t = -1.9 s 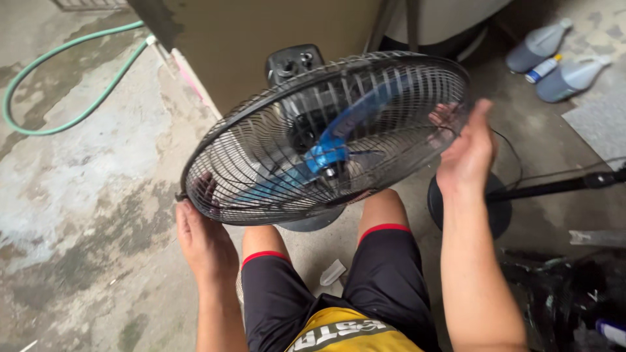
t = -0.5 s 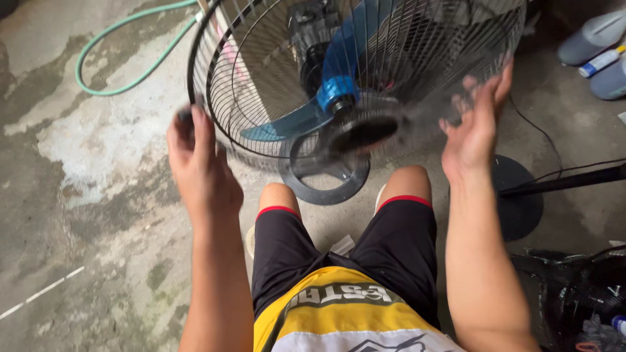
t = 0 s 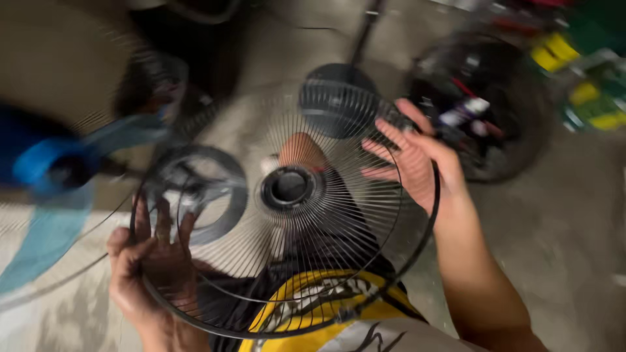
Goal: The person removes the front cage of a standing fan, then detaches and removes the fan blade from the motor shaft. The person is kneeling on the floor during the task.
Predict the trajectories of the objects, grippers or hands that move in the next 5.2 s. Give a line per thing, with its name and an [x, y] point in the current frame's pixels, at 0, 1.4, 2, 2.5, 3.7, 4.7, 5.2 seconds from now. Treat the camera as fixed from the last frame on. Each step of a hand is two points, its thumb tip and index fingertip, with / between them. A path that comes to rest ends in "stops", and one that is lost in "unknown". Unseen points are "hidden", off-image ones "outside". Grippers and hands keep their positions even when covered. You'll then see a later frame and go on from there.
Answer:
round wire front fan cage: [289, 188] [254, 165] stops
blue three-wing fan blade: [51, 164] [51, 164] [51, 213] [53, 196] [60, 195] [64, 205] [56, 200]
small black blade cap nut: [70, 173] [70, 173] [66, 225] [62, 208] [55, 219] [79, 211] [66, 215]
black standing fan with rear cage: [38, 188] [38, 188] [38, 188] [12, 189] [20, 189] [25, 193] [9, 191]
left hand: [148, 242]/[119, 225] outside [38, 290]/[19, 263] [39, 285]/[18, 256] [45, 283]/[29, 252] [44, 287]/[30, 258] [42, 288]/[15, 265]
right hand: [417, 129]/[396, 107] [288, 146]/[291, 146] [58, 235]/[81, 209] [65, 216]/[68, 197] [56, 233]/[81, 209] [75, 216]/[100, 201] [63, 226]/[72, 200]

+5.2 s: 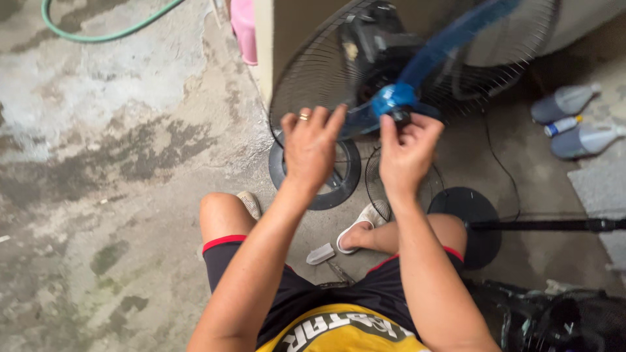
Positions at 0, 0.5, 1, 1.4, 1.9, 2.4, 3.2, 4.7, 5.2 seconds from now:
blue three-wing fan blade: [394, 100] [397, 103] [404, 105] [408, 110] [414, 113] [407, 126] [402, 110] stops
small black blade cap nut: [400, 116] [413, 121] [411, 122] [423, 139] [423, 141] [414, 146] [406, 127] stops
black standing fan with rear cage: [385, 68] [361, 65] [361, 57] [364, 56] [365, 49] [381, 53] [425, 75] stops
left hand: [327, 130]/[342, 106] [325, 127]/[327, 100] [326, 127]/[328, 101] [329, 131]/[329, 103] [331, 132]/[331, 103] [339, 138]/[343, 109] [390, 135]/[405, 97] [401, 138]/[409, 96] [399, 127]/[407, 100]
right hand: [386, 118]/[411, 113] [392, 119]/[413, 115] [387, 118]/[416, 108] [437, 120]/[412, 122] [404, 127]/[428, 119] [406, 131]/[427, 125] [420, 130]/[440, 126] [429, 130]/[433, 126] [417, 139]/[436, 137]

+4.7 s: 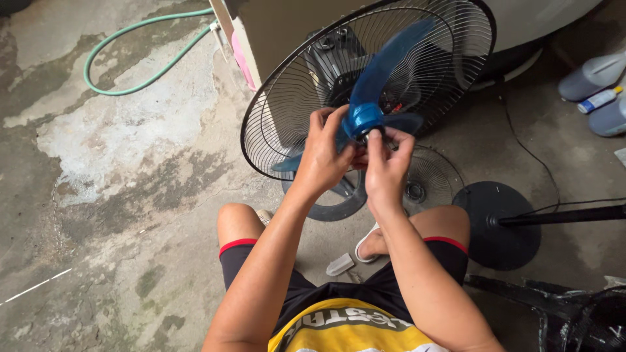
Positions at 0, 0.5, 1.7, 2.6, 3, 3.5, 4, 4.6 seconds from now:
blue three-wing fan blade: [364, 119] [364, 116] [361, 117] [368, 121] [364, 128] [359, 131] [356, 131] [360, 153]
small black blade cap nut: [373, 134] [370, 132] [388, 125] hidden hidden hidden hidden hidden
left hand: [349, 144]/[345, 106] [345, 134]/[345, 109] [351, 142]/[345, 105] [341, 148]/[343, 116] [338, 152]/[342, 116] [337, 148]/[345, 121] [327, 142]/[339, 112] [293, 209]/[288, 163]
right hand: [372, 133]/[382, 128] [360, 143]/[377, 139] [394, 130]/[373, 139] [365, 143]/[367, 108] [374, 148]/[372, 115] [365, 152]/[368, 113] [363, 146]/[364, 109] [364, 165]/[360, 136]

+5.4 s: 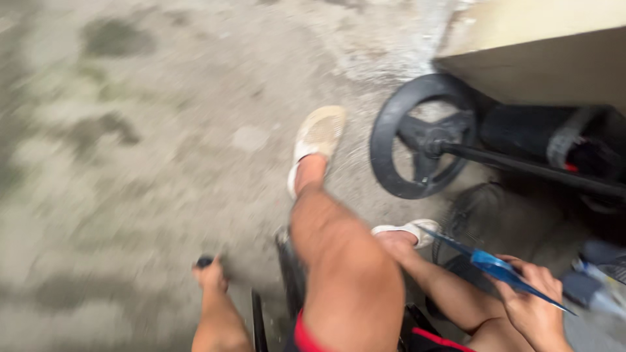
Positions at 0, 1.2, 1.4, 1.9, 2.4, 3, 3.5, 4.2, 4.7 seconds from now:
blue three-wing fan blade: [494, 266] [509, 270] [530, 302] stops
small black blade cap nut: [204, 262] [392, 223] [445, 269] [472, 249] hidden hidden hidden hidden hidden
black standing fan with rear cage: [538, 168] [538, 168] [538, 168] [538, 168] [538, 168] [538, 168] [538, 148] [519, 161] [521, 160]
left hand: [221, 255]/[195, 262] [418, 259]/[419, 235] [475, 299]/[493, 281] [465, 293]/[472, 271] [502, 270]/[515, 223] [555, 207]/[544, 179] outside outside unknown
right hand: [491, 277]/[504, 265] [477, 260]/[492, 260] [484, 276]/[467, 260] [481, 267]/[479, 263] outside outside/[575, 349] [576, 329]/[575, 299] [563, 315]/[569, 294] outside

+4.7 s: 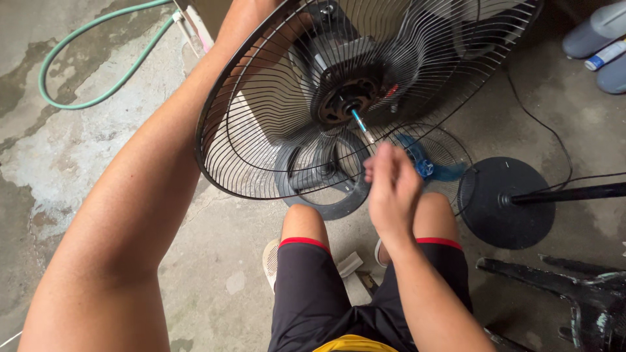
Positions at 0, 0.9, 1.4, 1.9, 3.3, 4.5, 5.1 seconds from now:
black standing fan with rear cage: [348, 94] [347, 99] [353, 95] [355, 94] [348, 88] [346, 82] [343, 85]
right hand: [385, 153]/[373, 163] [363, 184]/[397, 165] [376, 186]/[406, 171] [405, 192]/[417, 184] [389, 182]/[394, 179] [409, 164]/[411, 140] [389, 144]/[383, 110]

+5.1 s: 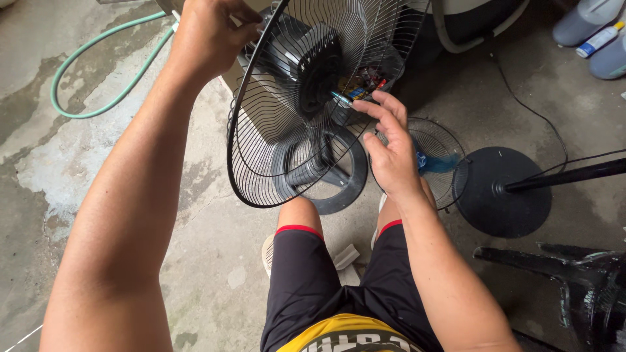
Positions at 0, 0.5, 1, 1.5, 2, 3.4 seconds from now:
left hand: [258, 29]/[257, 17] [257, 26]/[255, 19] [248, 25]/[248, 26] [241, 33]/[245, 17] [268, 226]/[268, 222] [473, 153]/[465, 150]
right hand: [365, 138]/[356, 105] [400, 165]/[398, 149] [389, 188]/[383, 180] [386, 188]/[381, 180] [386, 177]/[385, 185] [624, 190]/[576, 188]

